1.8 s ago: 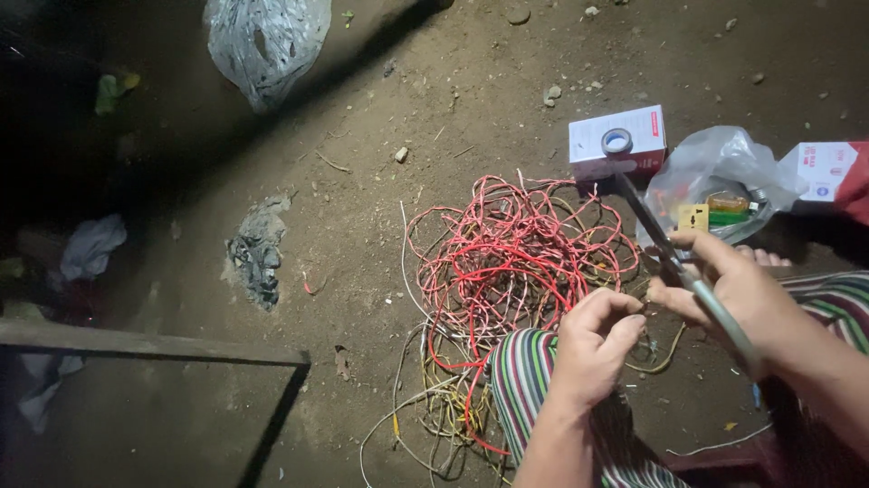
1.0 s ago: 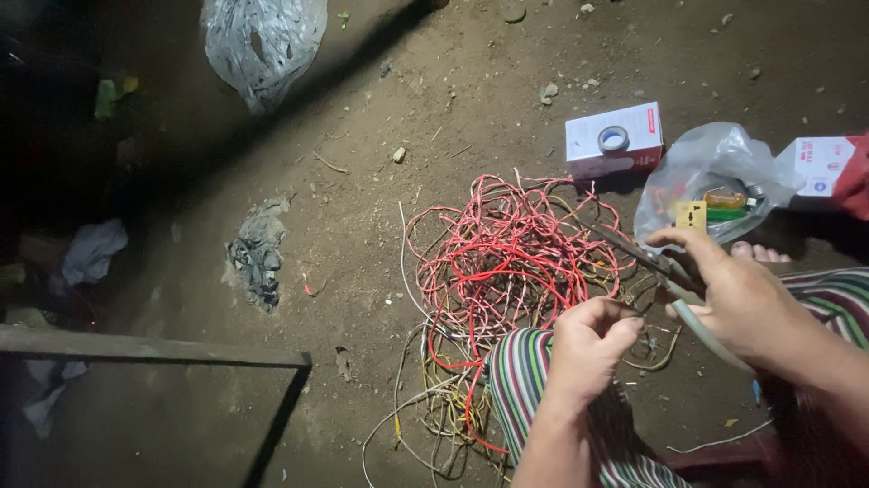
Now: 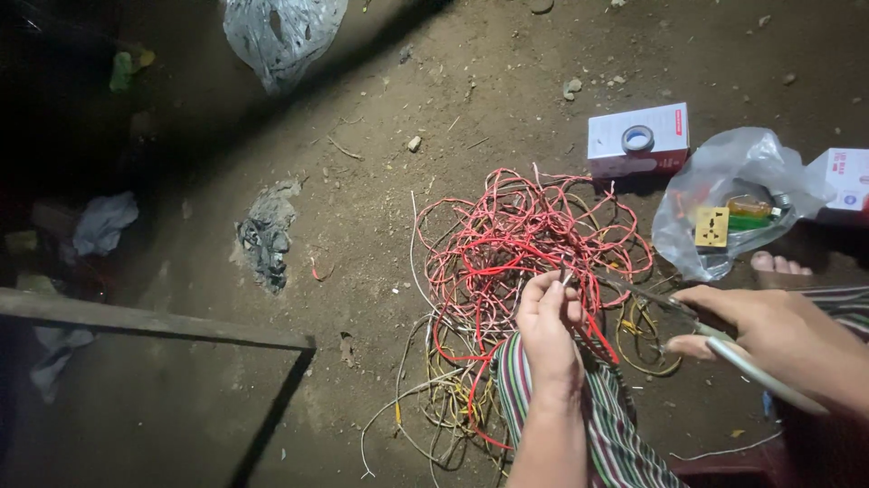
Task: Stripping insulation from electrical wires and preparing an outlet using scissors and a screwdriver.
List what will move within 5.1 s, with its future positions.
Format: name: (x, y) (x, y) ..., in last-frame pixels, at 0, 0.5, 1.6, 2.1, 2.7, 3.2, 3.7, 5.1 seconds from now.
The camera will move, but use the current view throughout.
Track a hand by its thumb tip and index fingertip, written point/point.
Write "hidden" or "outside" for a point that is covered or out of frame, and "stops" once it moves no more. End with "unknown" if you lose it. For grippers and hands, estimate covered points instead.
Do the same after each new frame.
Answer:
large scissors with gray handles: (690, 317) (685, 329) (686, 304) (685, 304) (688, 307) (689, 286) (681, 272) (670, 274)
red electrical wire: (582, 309) (584, 313) (585, 318) (580, 318) (582, 326) (586, 269) (588, 275) (589, 288)
left hand: (553, 287)/(559, 275) (574, 288)/(573, 278) (569, 287)/(569, 280) (558, 289)/(557, 283) (575, 294)/(577, 291) (582, 248)/(579, 240) (580, 232)/(592, 233) (572, 245)/(577, 245)
right hand: (677, 354)/(687, 306) (661, 357)/(676, 315) (682, 344)/(685, 294) (682, 348)/(684, 295) (683, 343)/(683, 299) (668, 307)/(682, 270) (665, 300)/(680, 263) (657, 309)/(671, 270)

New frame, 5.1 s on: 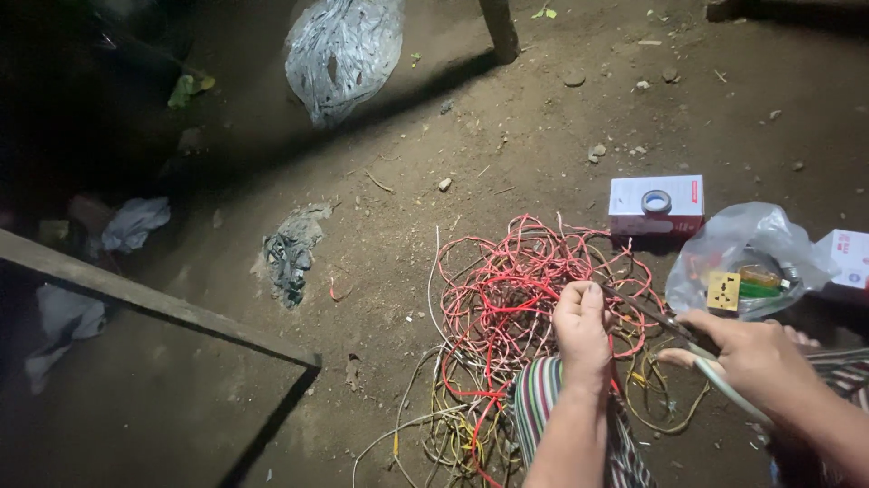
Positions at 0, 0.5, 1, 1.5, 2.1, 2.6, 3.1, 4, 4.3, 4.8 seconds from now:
large scissors with gray handles: (682, 331) (681, 353) (690, 335) (691, 338) (690, 349) (687, 336) (673, 325) stops
red electrical wire: (607, 332) (599, 301) (610, 359) (602, 360) (611, 342) (606, 343) (608, 350) stops
left hand: (594, 291)/(599, 292) (595, 287)/(599, 290) (591, 295)/(596, 309) (593, 302)/(593, 317) (596, 304)/(604, 308) (582, 298)/(585, 293) (583, 305)/(586, 297) stops
right hand: (668, 361)/(682, 328) (661, 373)/(666, 349) (683, 367)/(700, 318) (685, 373)/(692, 324) (674, 376)/(688, 352) (679, 392)/(692, 324) (681, 362)/(682, 303) (681, 367)/(676, 312) (679, 364)/(678, 305) (708, 356)/(678, 300)

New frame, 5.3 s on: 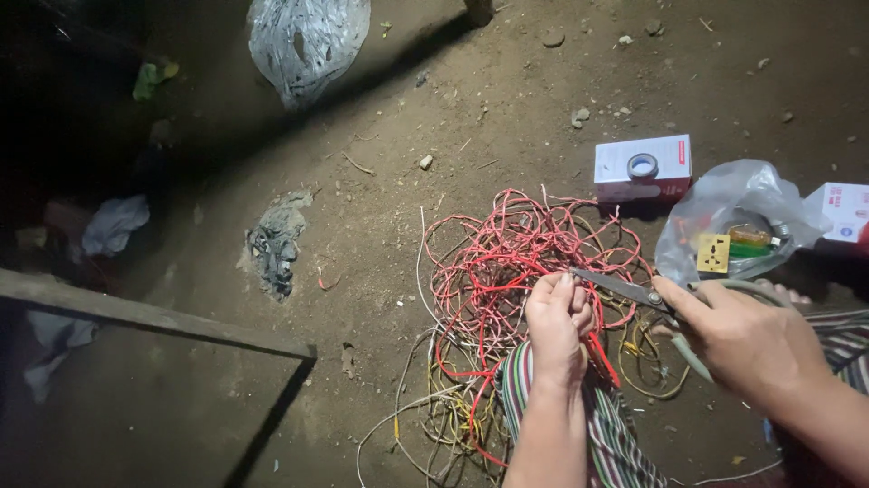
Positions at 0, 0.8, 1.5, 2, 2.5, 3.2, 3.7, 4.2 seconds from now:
large scissors with gray handles: (654, 298) (660, 305) (660, 304) (692, 328) (680, 332) stops
right hand: (693, 327)/(666, 279) (669, 340)/(669, 280) (674, 335)/(677, 285) (676, 356)/(677, 307) (666, 364)/(668, 318) (662, 364)/(668, 323) stops

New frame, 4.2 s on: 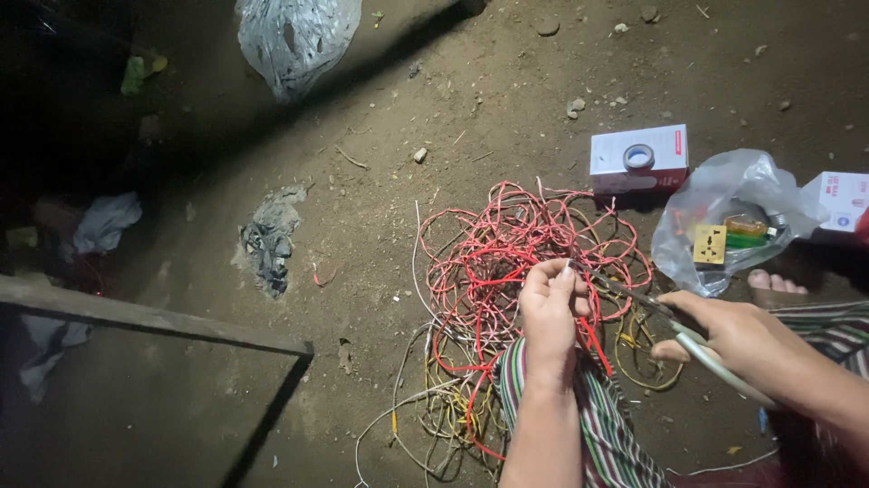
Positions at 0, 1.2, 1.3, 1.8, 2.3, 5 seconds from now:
large scissors with gray handles: (673, 320) (663, 299) (662, 299) (661, 302) (659, 296) hidden
left hand: (565, 272)/(568, 263) (567, 271)/(575, 265) (562, 269)/(568, 267) (563, 272)/(564, 283) (565, 275)/(565, 281) (549, 234)/(544, 229)
right hand: (658, 357)/(665, 315) (668, 343)/(679, 299) (672, 339)/(680, 285) (670, 345)/(674, 289) (668, 332)/(673, 273) unknown

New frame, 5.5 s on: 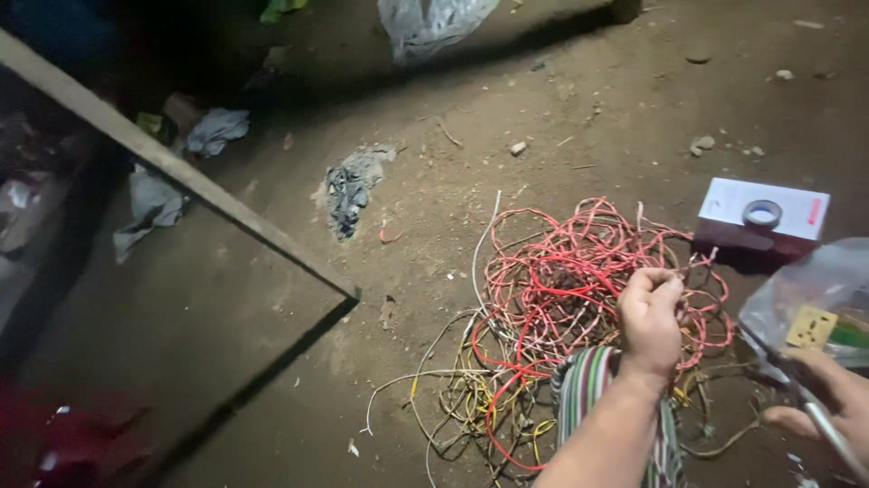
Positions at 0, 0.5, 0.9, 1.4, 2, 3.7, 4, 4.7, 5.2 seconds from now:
large scissors with gray handles: (787, 380) (773, 357) (777, 357) (776, 368) (784, 367) (788, 357) (798, 382) (827, 456) (860, 441)
red electrical wire: (676, 287) (681, 288) (682, 290) (683, 291) (686, 296) (705, 294) (710, 305) (763, 434) (721, 390)
left hand: (673, 284)/(675, 280) (676, 294)/(679, 287) (681, 294)/(680, 289) (677, 293)/(682, 288) (684, 298)/(683, 296) (693, 289)/(699, 290) (705, 302)/(694, 286) (751, 426)/(756, 433) (715, 368)/(733, 379)
right hand: (766, 421)/(777, 357) (751, 412)/(769, 350) (751, 410)/(776, 351) (751, 411)/(767, 362) (758, 406)/(780, 358) (786, 389)/(775, 379) unknown

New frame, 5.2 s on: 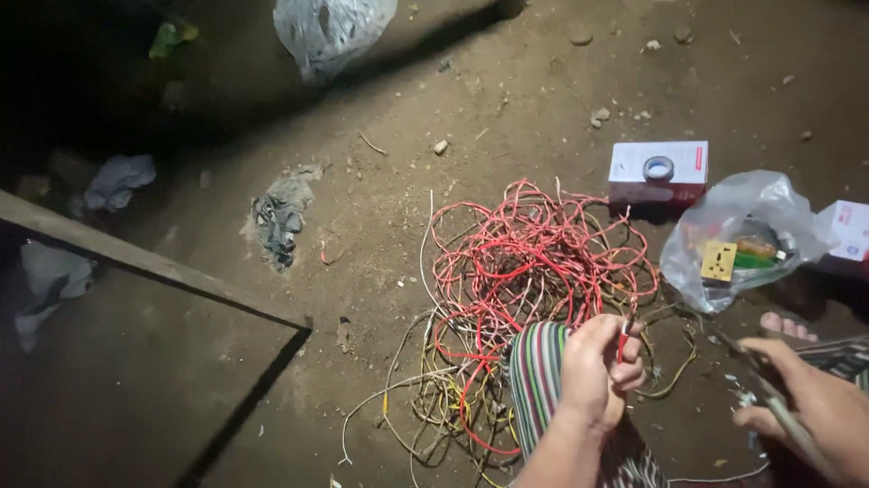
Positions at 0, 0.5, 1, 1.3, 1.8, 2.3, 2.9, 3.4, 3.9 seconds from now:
large scissors with gray handles: (751, 363) (703, 325) (676, 332) (685, 337) (694, 336) (685, 339) (674, 334) (646, 315) (663, 322)
red electrical wire: (622, 342) (590, 313) (584, 324) (595, 315) (600, 305) (589, 304) (599, 309) (591, 358) (593, 363)
left hand: (614, 323)/(629, 329) (587, 298)/(583, 296) (578, 294)/(582, 286) (584, 303)/(591, 299) (603, 310)/(602, 305) (592, 310)/(594, 308) (596, 309)/(605, 307) (590, 304)/(606, 306) (602, 310)/(606, 323)
right hand: (740, 423)/(748, 352) (687, 321)/(676, 299) (662, 371)/(661, 319) (675, 373)/(663, 320) (675, 366)/(671, 325) (674, 381)/(667, 325) (670, 373)/(654, 333) (648, 371)/(652, 298) (676, 381)/(664, 314)

